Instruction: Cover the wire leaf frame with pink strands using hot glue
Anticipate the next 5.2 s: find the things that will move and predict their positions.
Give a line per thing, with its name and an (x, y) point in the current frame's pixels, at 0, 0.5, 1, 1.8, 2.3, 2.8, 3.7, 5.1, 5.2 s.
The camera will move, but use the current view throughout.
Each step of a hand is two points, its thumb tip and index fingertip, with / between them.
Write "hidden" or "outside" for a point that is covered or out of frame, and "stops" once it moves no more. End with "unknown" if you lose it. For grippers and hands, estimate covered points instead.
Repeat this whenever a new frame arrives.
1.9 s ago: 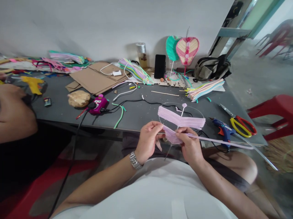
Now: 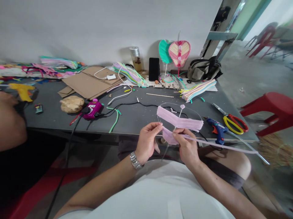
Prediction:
wire leaf frame with pink strands: (177, 125) (181, 124) (155, 129) (158, 131) (159, 128) (158, 127) stops
long pink strand: (209, 144) (227, 155) (188, 159) (185, 153) (171, 136) (176, 140) (175, 139) (173, 137) (173, 137)
blue hot glue gun: (217, 128) (217, 128) (217, 128) (217, 128) (211, 122) (228, 126) hidden (171, 120) (171, 120)
left hand: (165, 126)/(161, 126) (165, 123)/(162, 121) (155, 119)/(152, 115) (155, 121)/(155, 119) (156, 119)/(154, 118) (154, 118)/(153, 117) (151, 117)/(153, 116) stops
right hand: (173, 134)/(176, 134) (176, 131)/(178, 133) (166, 126)/(165, 130) (167, 128)/(165, 130) (207, 127)/(205, 126) (227, 127)/(225, 133) unknown

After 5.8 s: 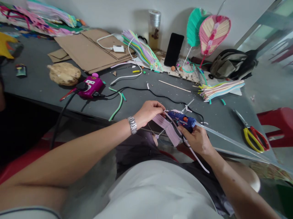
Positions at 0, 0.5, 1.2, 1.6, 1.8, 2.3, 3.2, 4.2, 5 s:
wire leaf frame with pink strands: (168, 126) (168, 126) (170, 124) (172, 124) (172, 124) (173, 124) (174, 125) (174, 126) (180, 129)
long pink strand: (187, 144) (187, 143) (188, 144) (189, 145) (190, 145) (190, 145) (188, 142) (189, 144) (189, 134)
blue hot glue gun: (184, 120) (184, 120) (212, 109) (205, 107) (205, 107) (208, 108) (210, 108) stops
left hand: (163, 112)/(165, 111) (163, 112)/(165, 111) (163, 112)/(165, 111) (164, 112)/(165, 112) (166, 111)/(165, 112) (167, 113)/(166, 111) (168, 111)/(166, 112) (170, 114)/(165, 110) (172, 121)/(166, 117)
right hand: (179, 126)/(180, 125) (179, 126)/(180, 125) (204, 111)/(197, 115) (194, 110)/(188, 114) (194, 111)/(188, 114) (193, 110)/(188, 114) (193, 110)/(186, 114) (192, 110)/(185, 115) (191, 108)/(186, 113)

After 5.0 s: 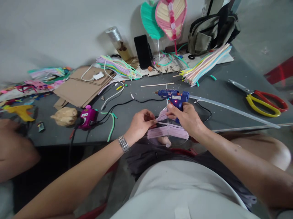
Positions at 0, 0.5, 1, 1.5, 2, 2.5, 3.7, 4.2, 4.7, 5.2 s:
wire leaf frame with pink strands: (168, 127) (169, 126) (170, 127) (170, 127) (172, 127) (176, 119) (162, 112) (171, 121) (171, 122) (169, 122)
long pink strand: (181, 127) (183, 126) (184, 126) (185, 127) (195, 132) (197, 134) (182, 111) (186, 116) (207, 129) (212, 132)
blue hot glue gun: (176, 97) (178, 96) (177, 96) (176, 96) (211, 86) (231, 82) (226, 101) (221, 104) stops
left hand: (160, 121)/(153, 119) (158, 119)/(156, 118) (159, 123)/(154, 120) (157, 124)/(154, 122) (157, 124)/(155, 122) (165, 113)/(166, 115) (150, 116)/(148, 116) (159, 127)/(157, 126) (155, 126)/(156, 127) (157, 127)/(155, 130)
right hand: (165, 103)/(168, 108) (166, 102)/(171, 106) (166, 102)/(170, 107) (165, 102)/(169, 107) (199, 89)/(196, 97) (224, 82)/(215, 92) (227, 106)/(231, 103) (179, 129)/(173, 127) (175, 132)/(169, 130) (176, 132)/(171, 133)

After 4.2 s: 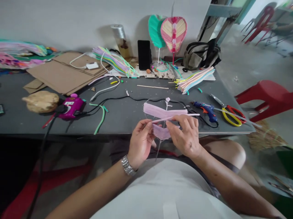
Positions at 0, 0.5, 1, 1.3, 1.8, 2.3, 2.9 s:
long pink strand: (177, 116) (193, 127) (196, 130) (195, 131) (198, 130) (205, 132) (200, 123)
left hand: (154, 123)/(151, 123) (150, 121)/(150, 123) (152, 123)/(148, 126) (153, 122)/(152, 126) (163, 123)/(164, 127) (170, 126)/(166, 131) (168, 125)/(165, 134)
right hand: (170, 126)/(165, 124) (167, 129)/(162, 127) (167, 128)/(162, 130) (167, 129)/(163, 134) (172, 128)/(166, 131) (176, 128)/(170, 131) (170, 128)/(169, 135)

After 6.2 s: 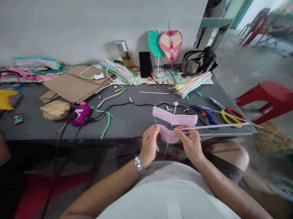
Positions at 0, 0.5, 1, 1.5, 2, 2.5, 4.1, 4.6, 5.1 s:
wire leaf frame with pink strands: (173, 124) (171, 125) (172, 125) (172, 123) (171, 123) (170, 118) (155, 107) (150, 119) (153, 119)
long pink strand: (205, 127) (202, 129) (206, 128) (200, 126) (203, 126) (228, 134) (157, 137) (151, 149) (151, 150)
left hand: (160, 126)/(165, 130) (158, 126)/(160, 131) (160, 126)/(163, 127) (160, 126)/(164, 128) (171, 128)/(168, 134) (169, 125)/(162, 123) (150, 107)/(156, 106) (142, 133)/(142, 135) (149, 119)/(150, 118)
right hand: (174, 128)/(175, 132) (173, 130)/(173, 133) (174, 129)/(174, 132) (174, 128)/(175, 131) (172, 128)/(173, 132) (173, 129)/(172, 131) (167, 113)/(161, 113) (162, 120)/(158, 122) (207, 110)/(213, 110)

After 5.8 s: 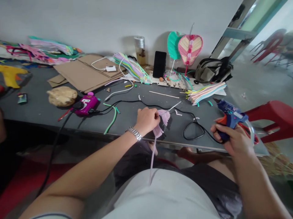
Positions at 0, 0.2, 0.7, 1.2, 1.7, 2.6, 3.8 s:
blue hot glue gun: (231, 114) (206, 118) (182, 119) (174, 120) (170, 127) (168, 127) (167, 127)
right hand: (216, 126)/(216, 124) (198, 124)/(196, 128) (177, 124)/(179, 123) (173, 126)/(178, 128) (176, 130)/(176, 133) stops

